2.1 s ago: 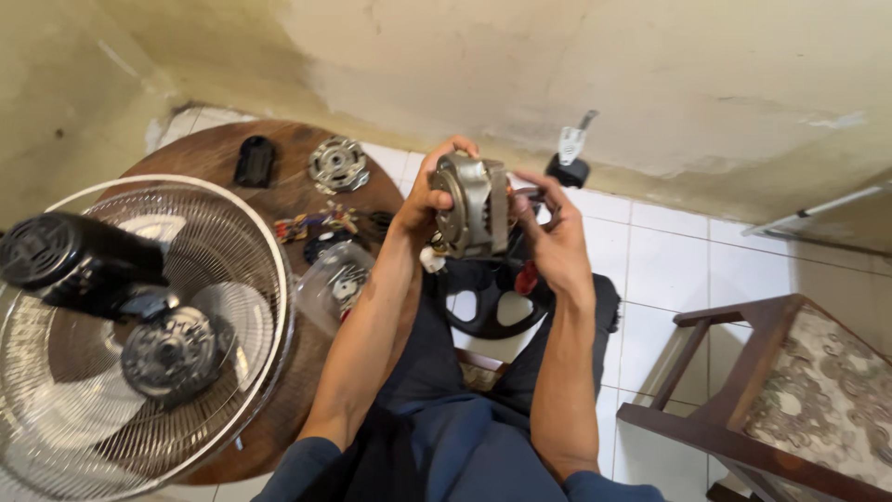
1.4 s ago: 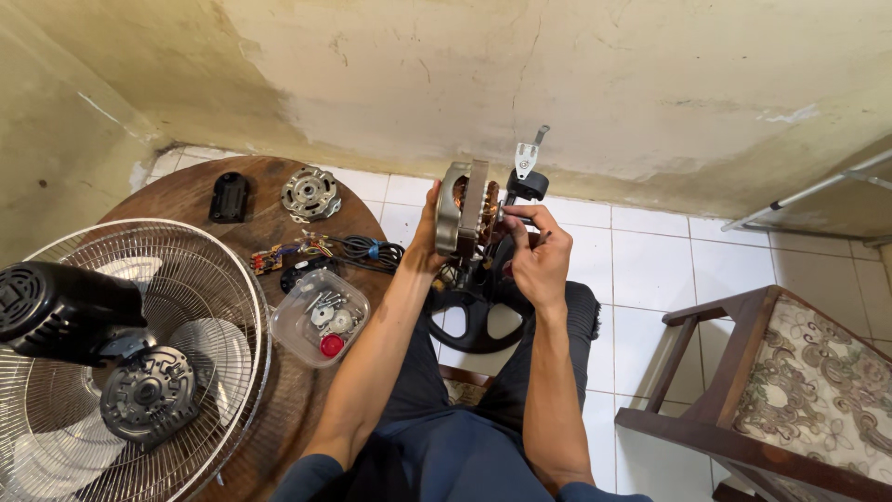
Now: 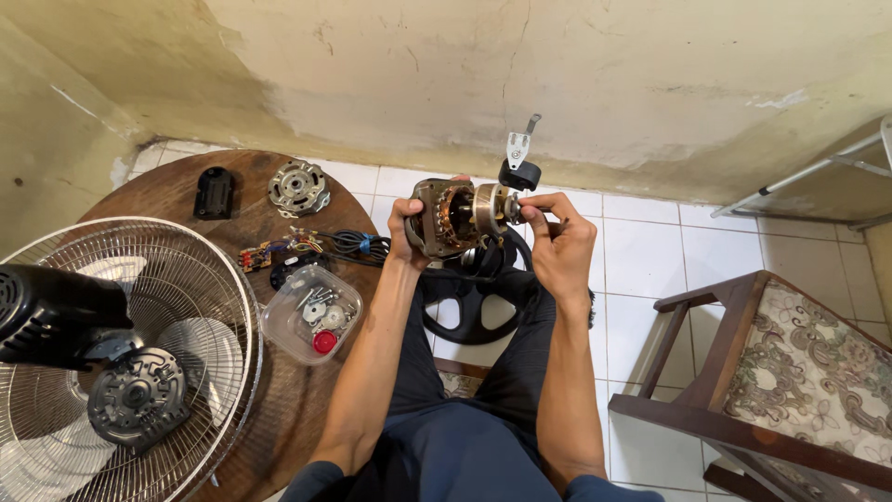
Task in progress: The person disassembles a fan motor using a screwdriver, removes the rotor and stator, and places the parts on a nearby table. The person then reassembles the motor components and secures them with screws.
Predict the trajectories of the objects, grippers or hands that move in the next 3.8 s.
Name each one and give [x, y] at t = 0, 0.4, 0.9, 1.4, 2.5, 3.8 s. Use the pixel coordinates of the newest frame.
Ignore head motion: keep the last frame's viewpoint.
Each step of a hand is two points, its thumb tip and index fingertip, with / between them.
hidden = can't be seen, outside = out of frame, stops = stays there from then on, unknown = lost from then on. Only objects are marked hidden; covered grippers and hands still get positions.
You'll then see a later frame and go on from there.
copper-wound motor stator: [449, 218] [412, 233] [424, 215] [331, 174] [284, 256] [278, 238]
cylindrical rotor with shaft: [491, 209] [510, 210] [509, 209] [474, 200] [264, 176] [248, 211]
silver motor end housing with bearing: [421, 216] [409, 233] [387, 220] [325, 214] [260, 261] [260, 252]
red-handled screwdriver: hidden [506, 273] [489, 280] [484, 269] hidden [347, 193]
left hand: [415, 204]/[460, 180] [360, 228]/[438, 184] [376, 219]/[425, 170] [281, 188]/[312, 151] [267, 275]/[270, 220] [267, 252]/[252, 210]
right hand: [525, 205]/[525, 201] [548, 211]/[539, 212] [545, 210]/[535, 217] [515, 197]/[510, 202] [277, 160]/[284, 163] [278, 190]/[274, 184]

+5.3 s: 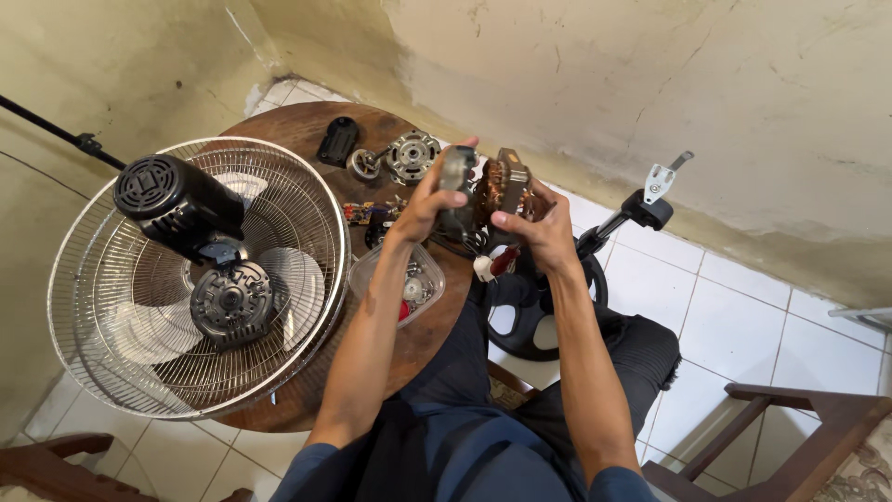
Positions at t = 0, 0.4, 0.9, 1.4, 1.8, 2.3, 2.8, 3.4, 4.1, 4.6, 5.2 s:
copper-wound motor stator: [505, 191] [545, 194] [547, 165] [504, 129] [476, 131] [462, 144] [460, 150] [444, 151] [451, 152] [449, 150] [442, 142]
silver motor end housing with bearing: [457, 188] [435, 185] [419, 163] [382, 139] [381, 149] [379, 162] [395, 191] [386, 194] stops
vented metal motor end cover: [413, 156] [413, 156] [413, 156] [413, 156] [413, 156] [413, 156] [413, 156] [413, 156] [413, 156] [429, 137] [391, 107]
red-handled screwdriver: [505, 259] [511, 266] [514, 256] [488, 231] [485, 226] [482, 233] [484, 236] [477, 231] [478, 234] [474, 234] [482, 215]
left hand: [463, 203]/[473, 140] [405, 162]/[454, 132] [383, 133]/[434, 126] [352, 107]/[370, 116] [362, 122]/[372, 119] [364, 139]/[369, 138] [385, 176]/[388, 162] [390, 179]/[395, 146] [382, 146]/[388, 111] [422, 171]/[446, 133] [408, 151]/[420, 116]
right hand: [495, 219]/[502, 177] [565, 202]/[543, 197] [580, 171]/[535, 165] [532, 126]/[524, 151] [495, 119]/[505, 150] [478, 126]/[496, 156] [482, 128]/[495, 161] [460, 128]/[479, 154] [470, 133]/[477, 158] [467, 133]/[477, 160] [448, 112]/[455, 142]

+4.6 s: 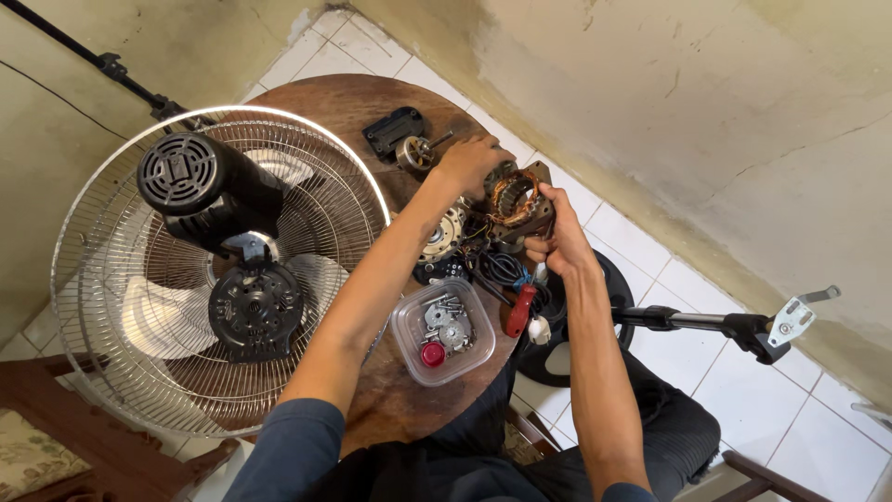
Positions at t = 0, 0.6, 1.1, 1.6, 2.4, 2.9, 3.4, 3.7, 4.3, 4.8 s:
copper-wound motor stator: [519, 199] [511, 183] [501, 181] [500, 174] [482, 176] [471, 178] stops
vented metal motor end cover: [498, 173] [459, 116] [444, 122] stops
red-handled screwdriver: [523, 305] [535, 280] [534, 271] [539, 279] [533, 288] [521, 326] [571, 353] [599, 373] [527, 351] [508, 336]
left hand: [474, 195]/[512, 157] [462, 164]/[487, 127] [487, 173]/[516, 139] [469, 162]/[494, 141] [460, 211]/[465, 173] [497, 321]/[512, 282] [578, 365]/[575, 358] [546, 384]/[560, 350] [420, 333]/[447, 318] [432, 323]/[449, 307]
right hand: [545, 184]/[549, 220] [528, 149]/[527, 187] [521, 145]/[507, 183] [559, 140]/[518, 188] [556, 193]/[538, 187] [554, 280]/[548, 251] [540, 365]/[546, 350] [572, 379]/[574, 369] [499, 337]/[506, 331] [480, 333]/[495, 326]

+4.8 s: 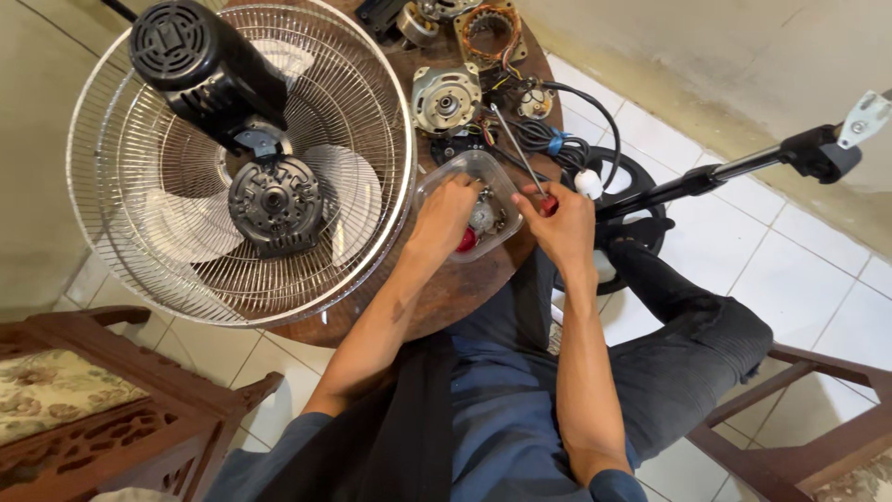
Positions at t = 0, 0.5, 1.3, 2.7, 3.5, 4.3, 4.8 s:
red-handled screwdriver: [544, 198] [543, 201] [543, 206] [542, 211] [571, 218] [799, 319] [782, 295]
long silver bolt: hidden hidden hidden [502, 200] [526, 195] [783, 257] [761, 251]
left hand: [466, 200]/[481, 183] [453, 202]/[468, 183] [453, 188]/[454, 178] [447, 202]/[461, 180] [493, 176]/[491, 168] [736, 227]/[746, 220] [749, 242]/[767, 234]
right hand: [515, 197]/[530, 192] [515, 198]/[528, 195] [515, 203]/[525, 197] [513, 205]/[518, 195] [538, 204]/[547, 194] [789, 270]/[797, 276] [763, 251]/[766, 256]

